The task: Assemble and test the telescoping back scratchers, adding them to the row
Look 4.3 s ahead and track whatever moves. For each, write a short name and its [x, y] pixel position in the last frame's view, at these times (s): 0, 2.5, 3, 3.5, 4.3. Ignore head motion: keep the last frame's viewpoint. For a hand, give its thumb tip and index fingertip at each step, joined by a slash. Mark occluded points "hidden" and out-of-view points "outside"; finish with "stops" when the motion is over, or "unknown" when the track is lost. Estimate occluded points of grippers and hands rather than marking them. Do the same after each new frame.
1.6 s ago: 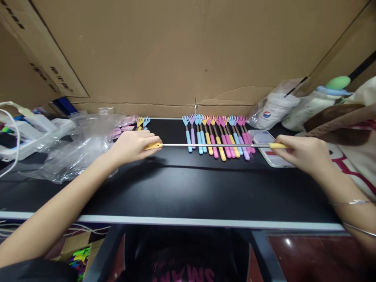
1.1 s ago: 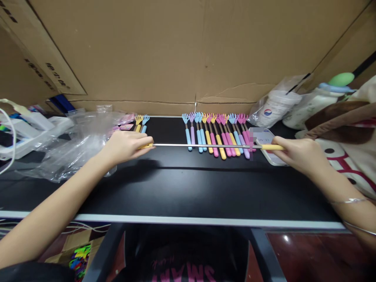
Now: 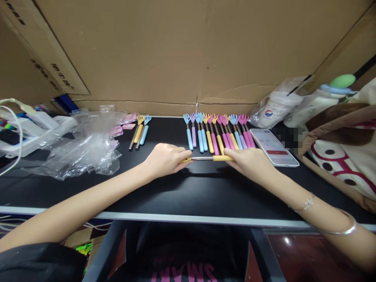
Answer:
right hand: [226, 157]/[229, 157] [227, 165]/[227, 162] [227, 166]/[227, 161] [227, 166]/[227, 162] [231, 160]/[235, 161]

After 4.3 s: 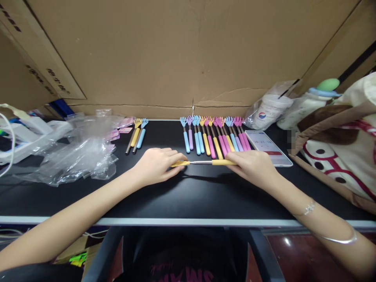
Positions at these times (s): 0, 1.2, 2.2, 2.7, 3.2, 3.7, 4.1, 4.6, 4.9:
yellow telescoping back scratcher: [203, 162] [201, 156] [201, 157] [199, 158] [198, 152] [200, 150] [209, 140] [208, 141] [205, 137]
left hand: [183, 166]/[184, 162] [174, 158]/[169, 156] [169, 159]/[168, 156] [173, 158]/[172, 157] [171, 153]/[170, 152] [166, 149]/[164, 149] [154, 140]/[150, 140] [135, 140]/[131, 140] [122, 135]/[118, 135]
right hand: [226, 161]/[231, 163] [229, 160]/[232, 157] [233, 161]/[236, 156] [226, 163]/[221, 157] [221, 155]/[222, 153] [230, 151]/[235, 151] [257, 144]/[263, 145] [272, 145]/[280, 147] [280, 145]/[285, 144]

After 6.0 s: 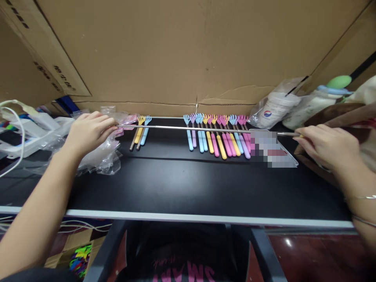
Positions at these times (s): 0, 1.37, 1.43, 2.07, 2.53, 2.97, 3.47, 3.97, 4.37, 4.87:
yellow telescoping back scratcher: [207, 129] [208, 136] [209, 136] [209, 140] [210, 139] [210, 141] [215, 144] [217, 141] [218, 142] [218, 148]
left hand: [118, 128]/[113, 129] [125, 134]/[121, 133] [125, 134]/[121, 133] [127, 141]/[122, 140] [120, 132]/[118, 137] [126, 133]/[124, 137] [141, 138]/[141, 140] [140, 139]/[139, 143] [142, 140]/[141, 143] [161, 155]/[157, 150]
right hand: [295, 137]/[297, 135] [290, 144]/[297, 144] [290, 144]/[298, 145] [292, 146]/[300, 149] [291, 147]/[300, 148] [288, 147]/[297, 150] [282, 148]/[288, 150] [285, 146]/[292, 148] [285, 148]/[290, 149] [267, 152]/[275, 154]

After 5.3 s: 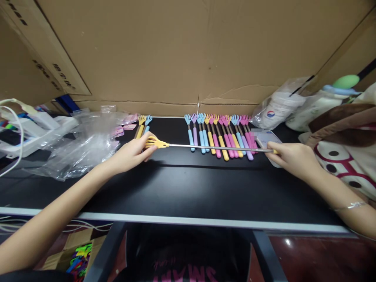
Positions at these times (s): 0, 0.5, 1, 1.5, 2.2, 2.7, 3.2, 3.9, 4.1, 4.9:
yellow telescoping back scratcher: [216, 147] [219, 154] [222, 157] [224, 159] [220, 162] [213, 149] [221, 140] [216, 137] [216, 141] [209, 147]
left hand: [157, 147]/[155, 145] [178, 157]/[175, 152] [192, 160]/[189, 156] [194, 161]/[192, 157] [200, 165]/[195, 162] [162, 150]/[157, 146] [131, 138]/[123, 135] [110, 134]/[100, 132] [116, 137]/[106, 136] [151, 143]/[143, 145]
right hand: [268, 153]/[276, 156] [244, 155]/[249, 157] [226, 159]/[229, 160] [227, 160]/[231, 161] [223, 163]/[226, 163] [251, 152]/[260, 154] [300, 146]/[310, 149] [312, 146]/[319, 147] [308, 148]/[316, 149] [270, 154]/[276, 156]

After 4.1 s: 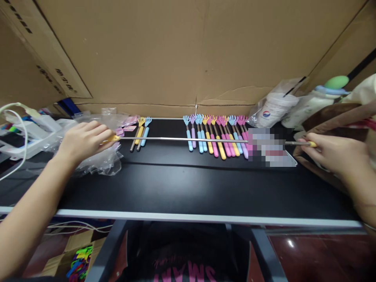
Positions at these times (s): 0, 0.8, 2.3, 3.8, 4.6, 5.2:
yellow telescoping back scratcher: [213, 140] [207, 146] [206, 147] [207, 143] [213, 161] [208, 149]
left hand: [116, 139]/[107, 137] [150, 144]/[143, 145] [162, 145]/[152, 146] [129, 140]/[122, 142] [198, 163]/[187, 163] [162, 150]/[153, 152]
right hand: [302, 146]/[309, 147] [265, 152]/[271, 154] [248, 149]/[256, 152] [281, 149]/[290, 151] [216, 160]/[216, 161] [256, 151]/[263, 153]

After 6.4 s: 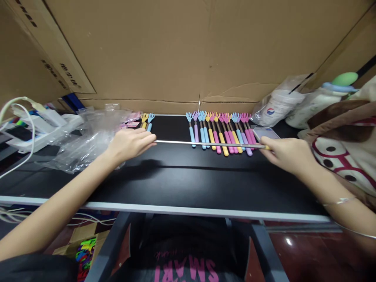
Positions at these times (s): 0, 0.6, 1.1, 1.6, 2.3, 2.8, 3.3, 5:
yellow telescoping back scratcher: [209, 144] [216, 160] [214, 152] [212, 137] [215, 138] [215, 138] [215, 138] [211, 126]
left hand: [153, 141]/[145, 143] [199, 159]/[189, 160] [186, 152]/[175, 153] unknown
right hand: [264, 148]/[269, 150] [221, 158]/[221, 158] [237, 153]/[238, 154] [282, 144]/[291, 148] [307, 148]/[311, 147] [306, 149]/[312, 149] [305, 149]/[311, 149] [323, 126]/[328, 127]

